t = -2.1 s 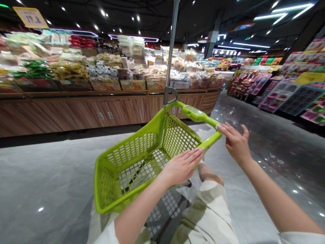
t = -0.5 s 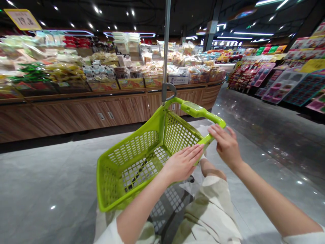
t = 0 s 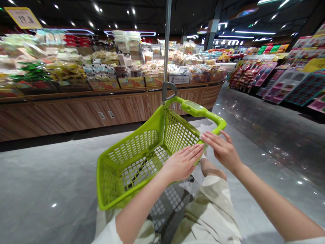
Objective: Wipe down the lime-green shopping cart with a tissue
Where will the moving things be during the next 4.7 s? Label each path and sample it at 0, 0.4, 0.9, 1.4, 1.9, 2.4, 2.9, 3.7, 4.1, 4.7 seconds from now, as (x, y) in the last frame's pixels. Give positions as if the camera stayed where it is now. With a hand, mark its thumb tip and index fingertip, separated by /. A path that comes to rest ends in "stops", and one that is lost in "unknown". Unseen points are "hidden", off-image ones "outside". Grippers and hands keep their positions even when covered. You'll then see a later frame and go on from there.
lime-green shopping cart: (156, 152) (157, 152) (159, 147) (166, 132) (167, 130) (165, 129) (165, 127) (164, 129) stops
small white tissue: (202, 136) (208, 129) (200, 131) (190, 133) (166, 141) (144, 144) (157, 145) (162, 146) (162, 146) (177, 135)
left hand: (197, 167)/(204, 150) (197, 167)/(204, 150) (191, 155)/(195, 139) (153, 133)/(157, 133) (146, 122)/(143, 121) unknown
right hand: (215, 143)/(202, 134) (220, 137)/(206, 131) (226, 128)/(215, 128) (201, 141)/(187, 133) (178, 150)/(164, 142) (156, 155)/(141, 147) (166, 160)/(153, 150) (178, 159)/(165, 145) (178, 160)/(162, 146) (187, 149)/(176, 135)

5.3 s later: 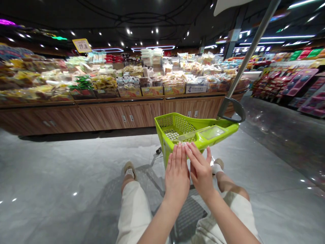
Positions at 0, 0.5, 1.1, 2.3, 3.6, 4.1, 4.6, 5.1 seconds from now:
small white tissue: (184, 144) (194, 141) (189, 144) (185, 148) (194, 141) (204, 138) (195, 142) (183, 148)
right hand: (196, 159)/(188, 143) (203, 156)/(194, 142) (199, 159)/(193, 142) (198, 163)/(189, 148) (204, 157)/(194, 142) (210, 155)/(201, 138) (205, 157)/(196, 141) (196, 164)/(186, 150)

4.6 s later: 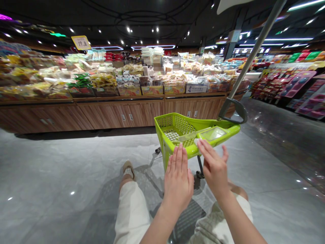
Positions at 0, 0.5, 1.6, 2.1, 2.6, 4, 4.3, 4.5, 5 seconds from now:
small white tissue: (197, 142) (184, 149) (195, 142) (186, 149) (193, 144) (194, 143) (203, 139) (183, 147) (188, 140)
left hand: (185, 169)/(186, 149) (185, 169)/(185, 149) (185, 170)/(185, 149) (185, 169)/(185, 149) (184, 170)/(184, 149) (185, 169)/(185, 149) (184, 169)/(184, 149) (183, 167)/(184, 147) (183, 159)/(184, 141)
right hand: (207, 157)/(198, 141) (198, 164)/(188, 150) (205, 161)/(197, 143) (200, 166)/(190, 150) (204, 162)/(194, 145) (203, 162)/(195, 144) (208, 160)/(200, 141) (195, 165)/(187, 148) (199, 156)/(190, 140)

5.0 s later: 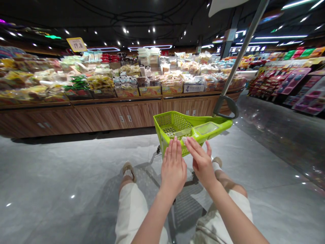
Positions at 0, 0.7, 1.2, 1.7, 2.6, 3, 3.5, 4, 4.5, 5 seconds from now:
small white tissue: (185, 140) (185, 143) (204, 137) (190, 142) (203, 137) (205, 136) (192, 140) (185, 144) (201, 136) (198, 137)
left hand: (181, 159)/(181, 141) (183, 162)/(182, 143) (184, 164)/(184, 145) stops
right hand: (196, 155)/(187, 139) (196, 159)/(187, 142) (209, 156)/(202, 137) (200, 161)/(194, 143) (208, 154)/(201, 138) (209, 155)/(201, 137) (202, 157)/(194, 141) (199, 159)/(187, 144) (209, 155)/(197, 138) (206, 156)/(197, 137)

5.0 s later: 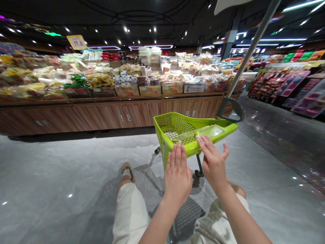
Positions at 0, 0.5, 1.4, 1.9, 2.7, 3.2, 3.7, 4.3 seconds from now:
small white tissue: (198, 138) (185, 146) (203, 138) (189, 145) (185, 147) (204, 138) (190, 144) (203, 137)
right hand: (207, 157)/(197, 137) (198, 163)/(187, 145) (207, 157)/(201, 138) (200, 162)/(192, 144) (197, 162)/(187, 147) (209, 159)/(201, 139) (203, 162)/(193, 144) (208, 157)/(200, 139)

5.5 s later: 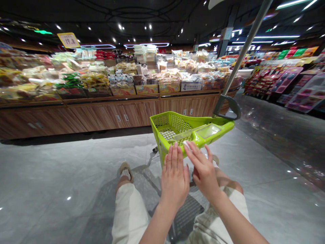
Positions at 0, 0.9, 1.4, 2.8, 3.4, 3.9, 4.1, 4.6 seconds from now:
small white tissue: (185, 143) (190, 134) (188, 125) (199, 125) (183, 134) (182, 134) (207, 127) (208, 127)
left hand: (183, 166)/(181, 147) (180, 158)/(178, 140) (172, 146)/(169, 131) (168, 147)/(164, 133) (183, 153)/(182, 133) stops
right hand: (199, 162)/(188, 143) (199, 152)/(188, 135) (192, 143)/(183, 126) (205, 142)/(196, 126) (192, 153)/(183, 135) (191, 154)/(182, 136) (211, 146)/(206, 127) (211, 145)/(206, 127)

